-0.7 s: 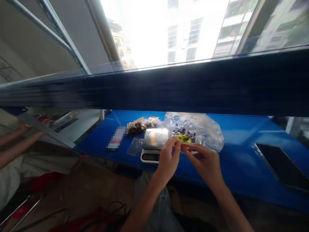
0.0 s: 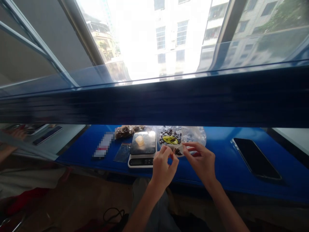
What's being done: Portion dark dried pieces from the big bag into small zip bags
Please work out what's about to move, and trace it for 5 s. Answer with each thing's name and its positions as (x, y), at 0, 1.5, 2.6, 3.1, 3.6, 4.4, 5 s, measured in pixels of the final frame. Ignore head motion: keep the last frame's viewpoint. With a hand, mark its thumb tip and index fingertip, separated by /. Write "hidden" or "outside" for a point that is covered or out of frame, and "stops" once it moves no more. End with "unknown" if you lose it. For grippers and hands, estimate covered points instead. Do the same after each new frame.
small clear zip bag: (174, 150) hidden hidden hidden hidden (155, 164) (151, 199)
left hand: (173, 155)/(173, 161) (164, 126)/(166, 127) (174, 124)/(174, 122) (170, 124)/(168, 120) (168, 127)/(168, 125) (154, 156)/(156, 159) (140, 185)/(143, 191)
right hand: (184, 147)/(182, 147) (172, 124)/(172, 121) (177, 125)/(177, 121) (175, 126)/(175, 122) (177, 124)/(176, 122) (164, 166)/(167, 172) (151, 187)/(153, 191)

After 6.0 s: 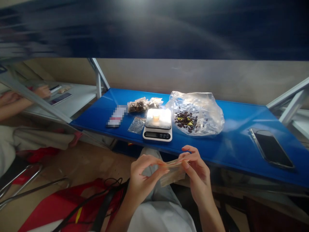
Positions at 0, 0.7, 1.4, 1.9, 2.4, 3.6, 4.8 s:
small clear zip bag: (172, 173) (177, 166) (158, 160) (158, 162) (160, 160) (129, 167) (135, 122)
left hand: (166, 166)/(165, 167) (169, 156)/(175, 161) (158, 155)/(161, 157) (159, 156)/(161, 159) (155, 151)/(161, 153) (139, 154)/(140, 161) (136, 116)/(135, 113)
right hand: (182, 161)/(181, 165) (182, 156)/(180, 160) (163, 156)/(162, 154) (162, 156)/(162, 158) (167, 157)/(164, 159) (147, 156)/(148, 158) (170, 138)/(168, 137)

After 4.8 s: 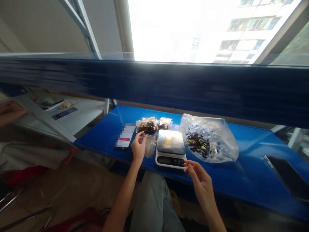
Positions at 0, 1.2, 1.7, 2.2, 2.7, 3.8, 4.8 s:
small clear zip bag: hidden hidden (201, 173) (216, 183) (225, 175) (213, 183) (208, 165)
left hand: (146, 136)/(144, 132) (149, 122)/(151, 124) (186, 164)/(190, 161) (197, 171)/(193, 162) (230, 183)/(231, 198) (216, 170)/(210, 183) (209, 168)/(209, 174)
right hand: (188, 166)/(184, 163) (201, 163)/(195, 162) (210, 164)/(198, 161) (229, 180)/(220, 180) (234, 189)/(227, 178) (213, 179)/(210, 170) (215, 171)/(209, 170)

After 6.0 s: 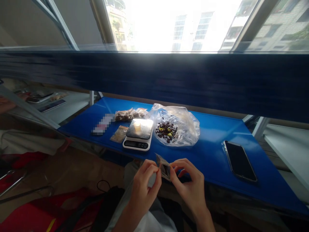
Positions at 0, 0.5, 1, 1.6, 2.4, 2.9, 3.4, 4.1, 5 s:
small clear zip bag: (164, 168) (164, 165) (165, 153) (169, 119) (171, 121) (170, 123) (173, 122) (169, 122) (172, 120)
left hand: (158, 171)/(160, 179) (156, 170)/(158, 177) (158, 155)/(162, 160) (162, 134)/(162, 127) (167, 118)/(166, 115) (167, 119)/(169, 119) (168, 119)/(169, 119) (165, 119)/(167, 119) (168, 120)/(170, 119)
right hand: (170, 167)/(169, 167) (174, 167)/(174, 158) (175, 154)/(166, 151) (173, 115)/(175, 114) (175, 117)/(176, 118) (175, 119)/(176, 119) (177, 118)/(178, 120) (171, 121)/(173, 121) (175, 119)/(176, 119)

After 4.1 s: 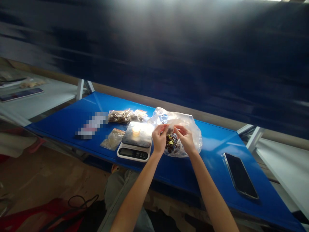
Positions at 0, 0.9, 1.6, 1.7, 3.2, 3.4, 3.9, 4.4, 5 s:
small clear zip bag: (170, 128) (175, 127) (177, 135) (179, 135) outside (172, 230) (151, 178) (153, 181) (164, 184)
left hand: (168, 126)/(169, 126) (170, 127)/(172, 125) (186, 154)/(188, 146) (183, 162)/(192, 159) outside outside (139, 167)/(144, 172) (140, 173)/(145, 178) (156, 173)/(158, 178)
right hand: (174, 128)/(174, 127) (178, 126)/(178, 126) (178, 129)/(178, 125) (177, 132)/(178, 129) (182, 222)/(182, 223) (181, 208)/(181, 213) (163, 168)/(159, 173) (166, 172)/(164, 176) (167, 177)/(171, 182)

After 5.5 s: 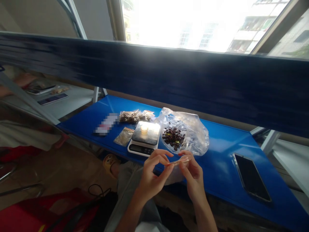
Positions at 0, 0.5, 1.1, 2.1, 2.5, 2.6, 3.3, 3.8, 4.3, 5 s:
small clear zip bag: (174, 171) (167, 169) (166, 174) (166, 178) (164, 181) (165, 180) (160, 182) (155, 176) (155, 175) (157, 179)
left hand: (171, 164)/(168, 171) (164, 161)/(166, 163) (163, 166)/(164, 171) (159, 167)/(161, 173) (159, 168)/(161, 173) (159, 171)/(161, 171) (153, 171)/(156, 175) (154, 169)/(155, 171) (153, 167)/(153, 171) (156, 170)/(155, 174)
right hand: (180, 162)/(178, 166) (171, 161)/(171, 163) (175, 164)/(173, 168) (165, 172)/(169, 166) (166, 173)/(167, 175) (166, 173)/(167, 175) (166, 172)/(161, 179) (157, 172)/(156, 172) (160, 170)/(160, 174) (160, 171)/(159, 175)

